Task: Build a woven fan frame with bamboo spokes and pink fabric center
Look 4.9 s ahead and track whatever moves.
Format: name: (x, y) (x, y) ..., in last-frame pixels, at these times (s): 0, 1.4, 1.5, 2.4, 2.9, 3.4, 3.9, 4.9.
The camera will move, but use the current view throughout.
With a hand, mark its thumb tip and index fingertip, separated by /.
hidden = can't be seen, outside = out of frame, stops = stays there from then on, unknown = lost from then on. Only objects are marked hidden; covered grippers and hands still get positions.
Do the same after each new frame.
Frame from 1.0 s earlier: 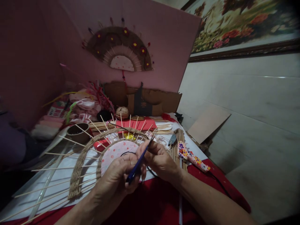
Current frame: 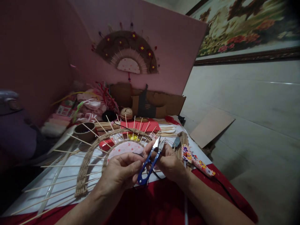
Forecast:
blue thread snips: (150, 162) (148, 168) (148, 170) (153, 163) (147, 159) stops
black cord: (146, 165) (138, 157) (138, 157) (140, 159) (137, 157) (139, 156) (139, 156) (142, 158)
left hand: (144, 160)/(143, 162) (148, 169)/(149, 175) (149, 168)/(145, 177) (148, 165)/(150, 173) (149, 163)/(146, 173) (148, 163)/(147, 168) (147, 163)/(143, 170) (146, 160)/(144, 163)
right hand: (151, 154)/(148, 151) (149, 159)/(147, 162) (150, 161)/(147, 164) (149, 154)/(142, 147) (152, 152)/(145, 155) (150, 154)/(148, 157) (147, 154)/(146, 157) (147, 151)/(146, 153)

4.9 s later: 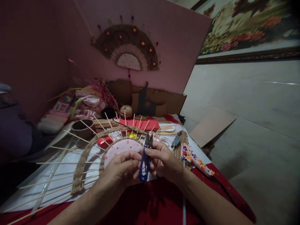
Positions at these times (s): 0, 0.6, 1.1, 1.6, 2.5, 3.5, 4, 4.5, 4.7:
left hand: (144, 159)/(143, 161) (146, 165)/(140, 174) (145, 166)/(145, 170) (146, 160)/(143, 167) (146, 161)/(142, 173) (146, 163)/(140, 172) (147, 164)/(145, 173) (148, 162)/(144, 173) (148, 162)/(143, 172)
right hand: (146, 150)/(145, 152) (147, 155)/(144, 156) (148, 153)/(145, 155) (149, 148)/(146, 149) (143, 153)/(143, 152) (144, 156)/(141, 151) (146, 155)/(142, 151) (147, 153)/(142, 150) (145, 156)/(143, 151)

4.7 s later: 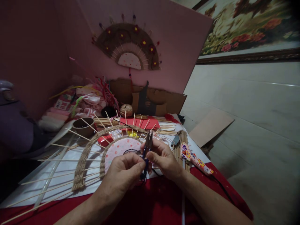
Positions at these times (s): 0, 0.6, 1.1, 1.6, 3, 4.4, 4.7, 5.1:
black cord: (138, 153) (137, 153) (137, 153) (137, 153) (143, 170) stops
left hand: (148, 160)/(143, 170) (148, 158)/(145, 169) (146, 161)/(143, 171) (137, 151)/(131, 171) (142, 157)/(141, 157) (144, 154)/(144, 153) stops
right hand: (146, 154)/(143, 149) (148, 151)/(144, 148) (147, 154)/(143, 149) (147, 151)/(144, 148) (148, 160)/(149, 151) (151, 159)/(151, 151) stops

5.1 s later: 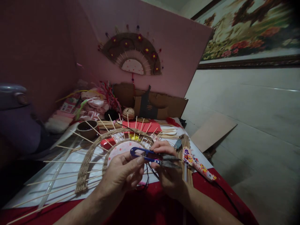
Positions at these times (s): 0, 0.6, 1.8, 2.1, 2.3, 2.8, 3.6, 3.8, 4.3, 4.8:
blue thread snips: (151, 157) (148, 159) (147, 158) (145, 160) (151, 154) (148, 158) (157, 149) stops
left hand: (145, 156)/(145, 158) (144, 157)/(141, 170) (142, 159)/(141, 165) (142, 167)/(140, 172) (144, 164)/(143, 170) (142, 158)/(140, 167) (143, 157)/(141, 150) (143, 160)/(144, 152) stops
right hand: (154, 163)/(154, 153) (151, 168)/(151, 159) (150, 166)/(152, 156) (149, 168)/(151, 158) (154, 159)/(154, 151) (151, 166)/(152, 156) (161, 148)/(160, 144) (161, 148)/(160, 143) (162, 152)/(161, 144) (164, 152)/(162, 145)

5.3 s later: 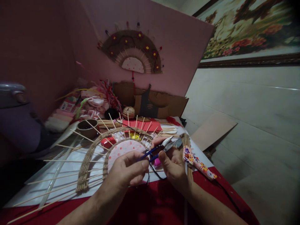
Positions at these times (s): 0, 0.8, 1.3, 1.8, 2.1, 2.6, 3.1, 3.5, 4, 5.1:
blue thread snips: (155, 150) (153, 155) (153, 157) stops
black cord: (150, 169) (150, 171) (151, 172) (153, 171) (153, 170) (153, 170) (153, 172) (146, 175) (148, 176) (149, 174)
left hand: (149, 160)/(148, 162) (152, 163)/(150, 163) (143, 158)/(147, 167) (148, 159)/(150, 174) (149, 159)/(151, 178) (148, 158)/(151, 178) (149, 161)/(156, 175) stops
right hand: (161, 150)/(157, 145) (160, 155)/(156, 148) (160, 153)/(155, 149) (157, 153)/(154, 151) (158, 155)/(156, 154) (158, 155)/(156, 155) (160, 152)/(156, 151) (157, 154)/(153, 150) (158, 153)/(154, 150) (158, 154)/(156, 153)

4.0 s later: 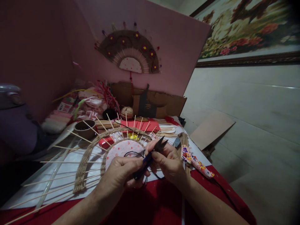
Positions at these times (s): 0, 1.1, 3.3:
black cord: (146, 176) (147, 174) (144, 162)
right hand: (154, 152)/(151, 150) (155, 154)/(152, 153) (164, 129)/(160, 133)

